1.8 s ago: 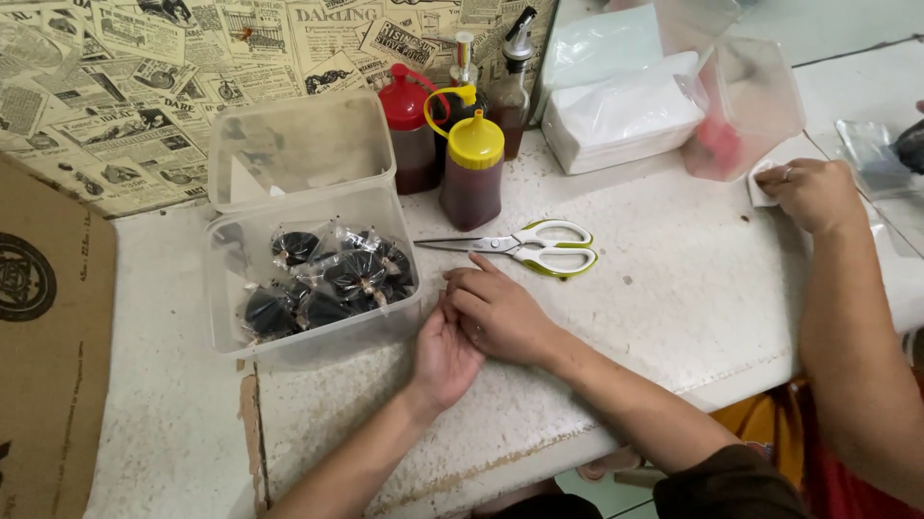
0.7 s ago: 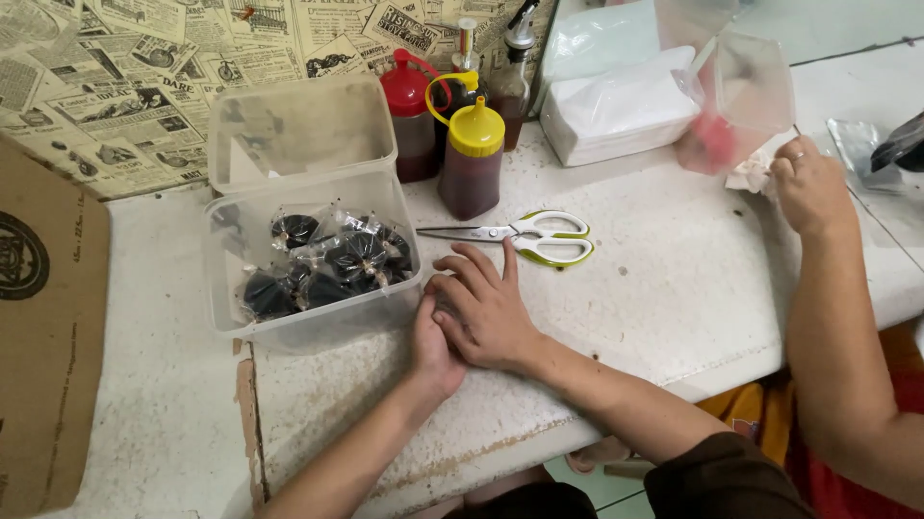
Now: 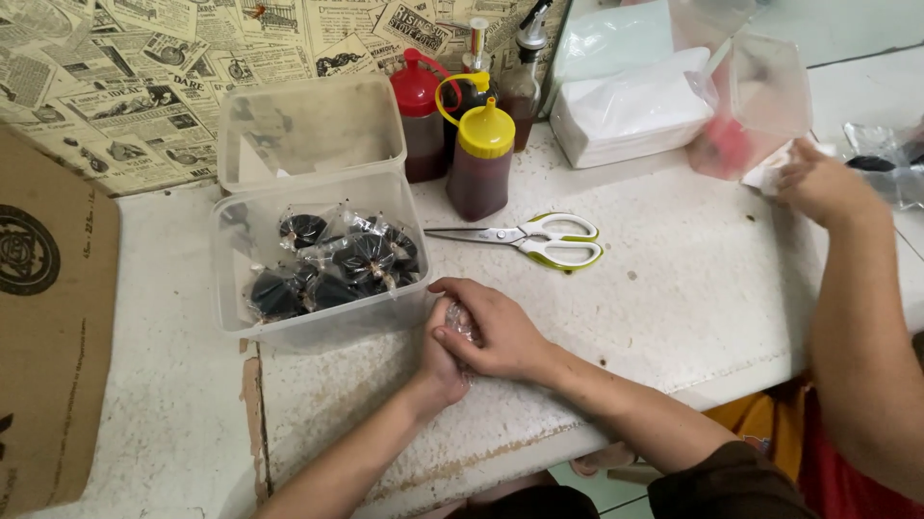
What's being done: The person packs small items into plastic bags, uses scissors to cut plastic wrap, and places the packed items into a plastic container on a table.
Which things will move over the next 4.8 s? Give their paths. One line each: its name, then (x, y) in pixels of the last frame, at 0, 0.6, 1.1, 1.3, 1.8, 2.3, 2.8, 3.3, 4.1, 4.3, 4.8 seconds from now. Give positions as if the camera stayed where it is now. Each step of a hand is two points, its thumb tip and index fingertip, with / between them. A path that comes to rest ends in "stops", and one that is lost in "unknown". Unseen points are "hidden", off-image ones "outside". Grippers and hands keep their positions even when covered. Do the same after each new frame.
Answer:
crumpled clear plastic wad: (461, 320) (460, 334) (467, 336) (468, 333) stops
left hand: (450, 270)/(467, 302) (452, 275)/(466, 308) (456, 281)/(475, 305) (455, 296)/(484, 289) (457, 297)/(488, 287) (453, 298)/(486, 286) (455, 296)/(488, 284) (458, 294)/(492, 283) (462, 298)/(496, 294) (466, 293)/(501, 287) (472, 297)/(492, 293)
right hand: (435, 333)/(432, 282) (442, 313)/(427, 289) (442, 324)/(431, 290) (453, 318)/(436, 298) (453, 315)/(438, 296) (455, 315)/(439, 294) (455, 316)/(439, 292) (455, 315)/(440, 294) (459, 318)/(441, 294) (456, 323)/(439, 296) (456, 350)/(440, 292)

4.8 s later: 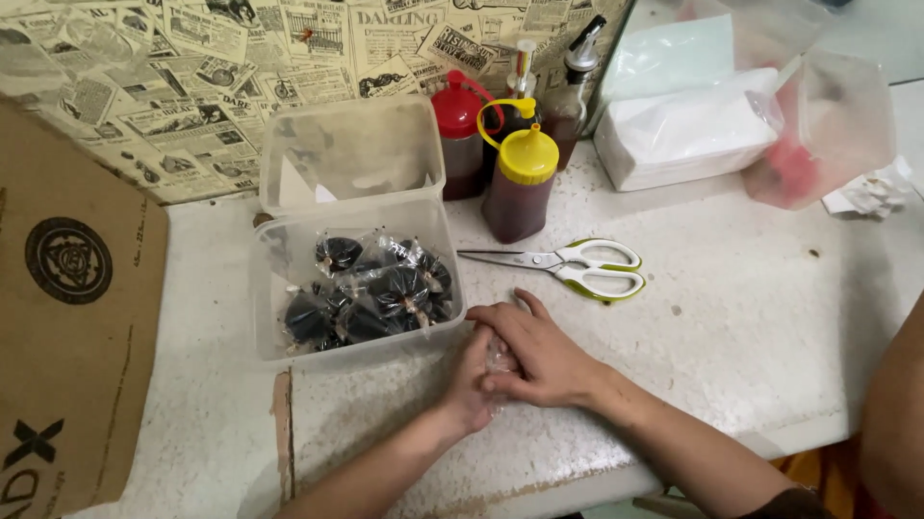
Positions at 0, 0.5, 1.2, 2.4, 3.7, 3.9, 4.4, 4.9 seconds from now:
left hand: (500, 324)/(522, 320) (494, 316)/(528, 321) (493, 321)/(524, 319) (504, 301)/(509, 342) (512, 305)/(515, 333) (514, 293)/(510, 342) (494, 305)/(522, 312) (493, 302)/(528, 315)
right hand: (482, 385)/(469, 319) (487, 409)/(465, 320) (505, 373)/(467, 332) (490, 391)/(465, 343) (507, 352)/(467, 336) (498, 399)/(463, 334) (500, 356)/(463, 332) (500, 358)/(463, 330)

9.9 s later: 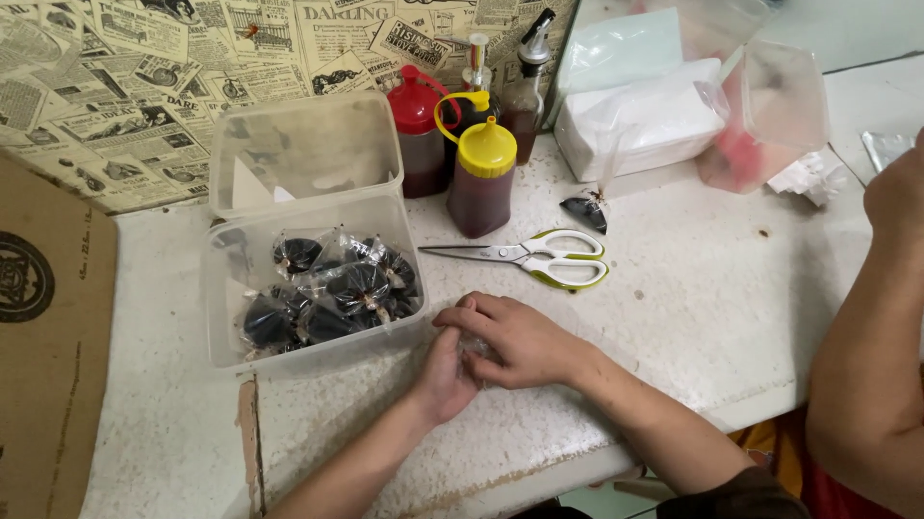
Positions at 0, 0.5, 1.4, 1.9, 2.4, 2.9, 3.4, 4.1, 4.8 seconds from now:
left hand: (465, 299)/(502, 306) (464, 297)/(501, 302) (465, 296)/(503, 302) (468, 298)/(502, 303) (468, 296)/(504, 302) (468, 289)/(492, 309) (466, 287)/(489, 309) (469, 283)/(485, 317) (469, 284)/(483, 317)

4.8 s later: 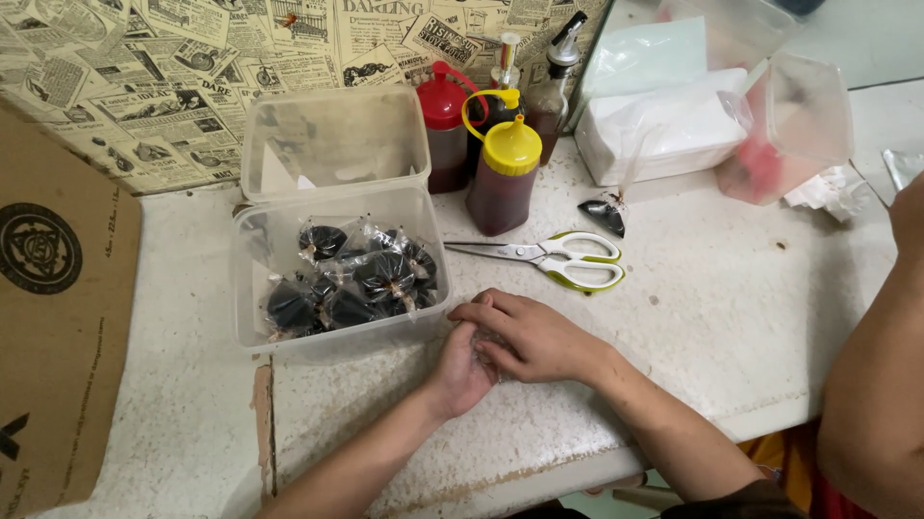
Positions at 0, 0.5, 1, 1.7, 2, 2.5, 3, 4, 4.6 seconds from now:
white and green scissors: (544, 255) (544, 255) (544, 255) (544, 255) (544, 255) (544, 252) (570, 253) (399, 223) (407, 239)
crumpled clear plastic wad: (487, 346) (486, 344) (497, 352) (493, 365) (452, 366) (239, 211) (235, 169) (226, 208) (215, 204)
small tied bag of dark sauce: (603, 215) (603, 215) (603, 215) (539, 259) (489, 361) (272, 265) (259, 271) (215, 307) (227, 304)
left hand: (491, 281)/(504, 314) (491, 282)/(506, 314) (509, 299)/(496, 342) (544, 354)/(546, 314) (513, 353)/(497, 338) (283, 191)/(293, 181) (274, 157)/(273, 154) (266, 176)/(264, 175) (248, 182)/(251, 185)
right hand: (473, 343)/(449, 311) (475, 343)/(451, 308) (606, 199)/(627, 168) (548, 267)/(564, 255) (485, 357)/(493, 332) (558, 270)/(562, 244) (603, 275)/(607, 261) (445, 256)/(469, 231) (446, 264)/(482, 253)

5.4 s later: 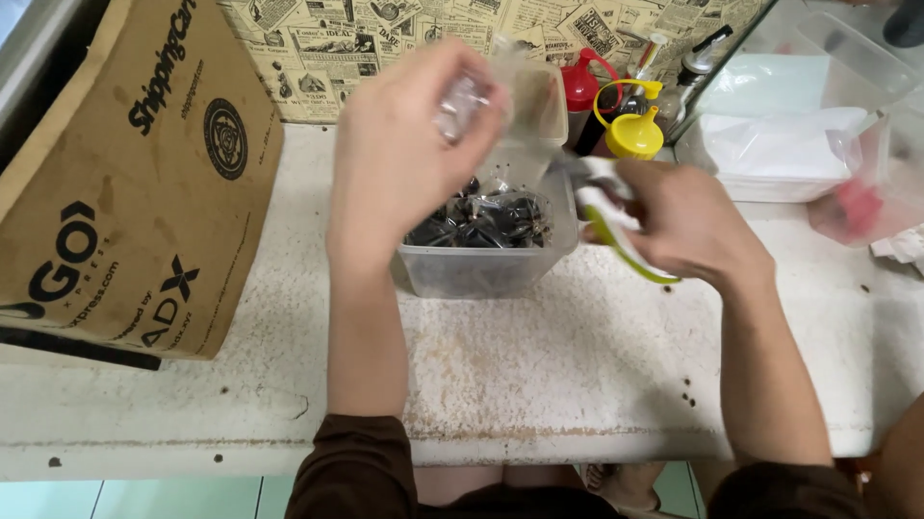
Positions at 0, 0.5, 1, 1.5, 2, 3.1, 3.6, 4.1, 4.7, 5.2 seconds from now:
white and green scissors: (601, 202) (645, 295) (659, 286) stops
crumpled clear plastic wad: (461, 108) (484, 88) (486, 93) (496, 107) (473, 111) (476, 106) (410, 144) (453, 106) (525, 118) (493, 90)
left hand: (498, 95)/(495, 92) (515, 89)/(513, 37) (517, 80)/(526, 45) (542, 85)/(522, 58) (565, 119)/(511, 96) (523, 91)/(517, 80) (437, 182)/(426, 164) (508, 116)/(508, 88) (601, 112)/(589, 99) (563, 82)/(538, 15)
right hand: (579, 227)/(620, 212) (667, 319)/(668, 311) (753, 407)/(709, 298) (703, 426)/(695, 367) (761, 272)/(767, 236) (721, 256)/(707, 251) (637, 289)/(641, 282) (699, 232)/(693, 238) (603, 164)/(597, 172) (660, 96)/(648, 105)

